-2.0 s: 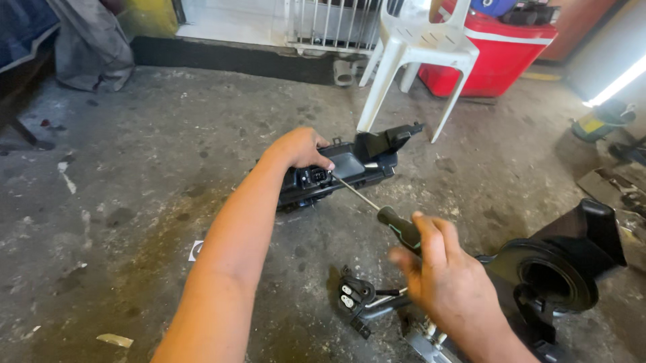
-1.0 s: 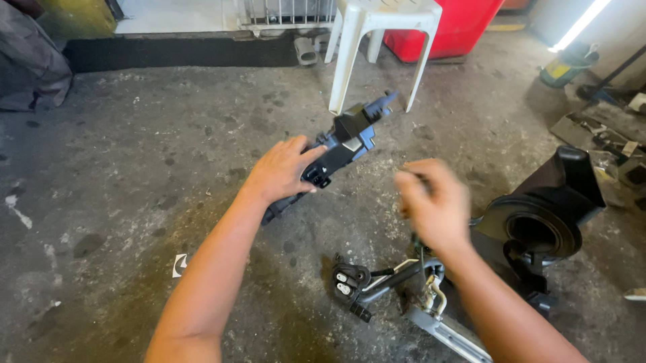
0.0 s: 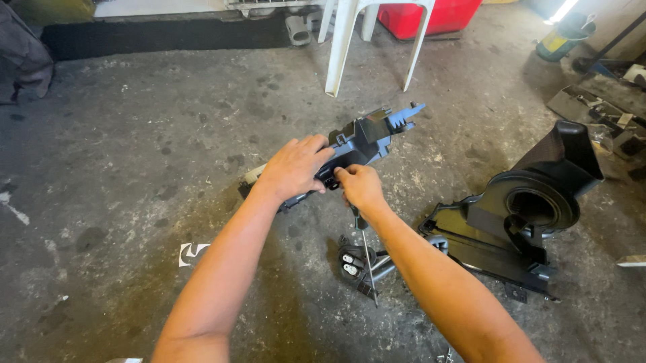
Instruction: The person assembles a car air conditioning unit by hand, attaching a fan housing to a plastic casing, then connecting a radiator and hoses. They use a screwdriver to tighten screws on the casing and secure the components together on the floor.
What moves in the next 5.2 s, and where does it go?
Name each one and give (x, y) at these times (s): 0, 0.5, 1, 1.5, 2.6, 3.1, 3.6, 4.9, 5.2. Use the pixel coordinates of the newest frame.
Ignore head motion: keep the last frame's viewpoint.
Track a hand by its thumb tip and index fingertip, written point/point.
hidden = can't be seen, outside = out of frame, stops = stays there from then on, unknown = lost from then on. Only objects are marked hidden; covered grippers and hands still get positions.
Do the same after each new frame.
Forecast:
black plastic casing with blower fan: (333, 161) (346, 158) (353, 166) (318, 164) (317, 163) (318, 163) (316, 161) (323, 159) (324, 159)
screwdriver with black and teal handle: (363, 237) (423, 275) outside (455, 224) (407, 191) (409, 190) (402, 190) (396, 209) (375, 206)
left hand: (321, 193)/(331, 155) (328, 192)/(330, 149) (337, 196)/(341, 153) (322, 158)/(312, 144) (311, 168)/(305, 145) (311, 169)/(305, 146) (310, 166)/(304, 144) (315, 168)/(311, 145) (315, 167)/(312, 144)
right hand: (337, 170)/(340, 183) (367, 236)/(370, 236) outside/(450, 355) (498, 222)/(483, 212) (451, 187)/(440, 186) (452, 189)/(441, 183) (443, 187)/(446, 181) (435, 272)/(396, 241) (406, 270)/(394, 203)

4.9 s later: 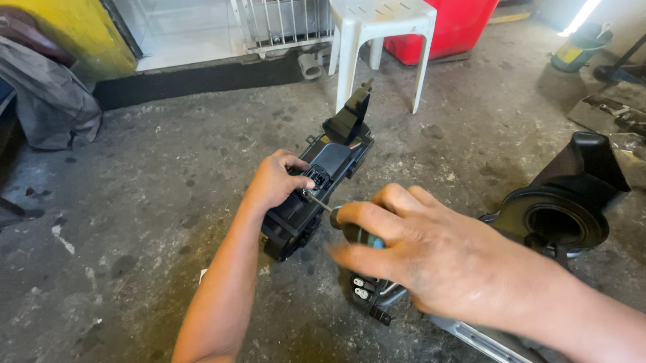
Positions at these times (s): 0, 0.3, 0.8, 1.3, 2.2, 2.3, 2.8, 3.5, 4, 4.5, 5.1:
screwdriver with black and teal handle: (341, 218) (342, 218) (342, 213) (351, 211) (350, 210) (349, 208) (365, 229) (372, 215) (377, 222) (393, 234) (379, 238)
right hand: (384, 274)/(335, 245) (371, 276)/(360, 215) (408, 262)/(372, 243) (405, 263)/(366, 238) (376, 260)/(359, 219) (378, 264)/(361, 227) (397, 259)/(408, 260) (302, 203)/(309, 201) (308, 205)/(308, 200) stops

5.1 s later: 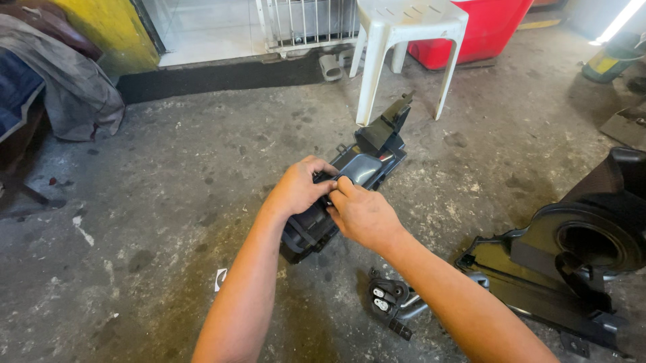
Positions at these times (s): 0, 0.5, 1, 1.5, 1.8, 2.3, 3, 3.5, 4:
black plastic casing with blower fan: (343, 182) (341, 187) (342, 184) (344, 192) (347, 205) (355, 211) (367, 218) (343, 199) (363, 197)
screwdriver with black and teal handle: (406, 250) (394, 252) hidden hidden hidden outside outside (536, 333) (555, 318)
small black blower resistor module: (342, 189) (342, 189) (337, 188) (389, 222) (459, 346) outside outside stops
left hand: (334, 187)/(334, 173) (334, 187)/(333, 173) (325, 176)/(330, 170) (327, 180)/(330, 173) (327, 183)/(330, 177) unknown
right hand: (333, 212)/(334, 202) (359, 201)/(357, 188) (345, 209)/(340, 182) (403, 232)/(392, 213) (471, 353)/(460, 337) outside outside/(487, 362) (477, 254)/(478, 212) (502, 239)/(499, 212)

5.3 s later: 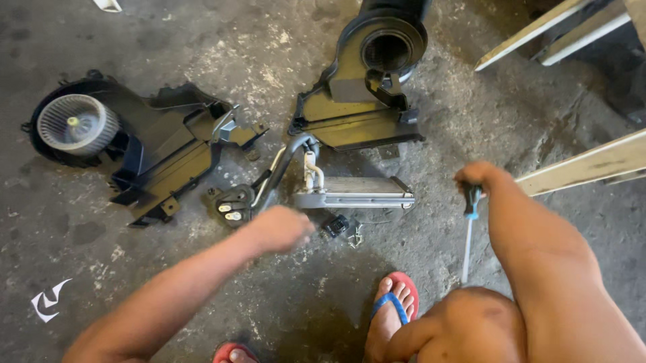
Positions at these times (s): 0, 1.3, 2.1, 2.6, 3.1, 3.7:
screwdriver with black and teal handle: (469, 224) (405, 221) stops
bunch of small metal clips and screws: (355, 237) (377, 235) (374, 229) (367, 237) stops
left hand: (303, 238)/(302, 233) (353, 258)/(356, 246) (358, 229)/(350, 232) (322, 252)/(318, 248) (346, 259)/(345, 245) (342, 262)/(341, 257)
right hand: (446, 173)/(449, 179) (379, 241)/(380, 236) (370, 227)/(367, 231) (364, 238)/(365, 237) (348, 230)/(348, 221) (357, 225)/(355, 232)

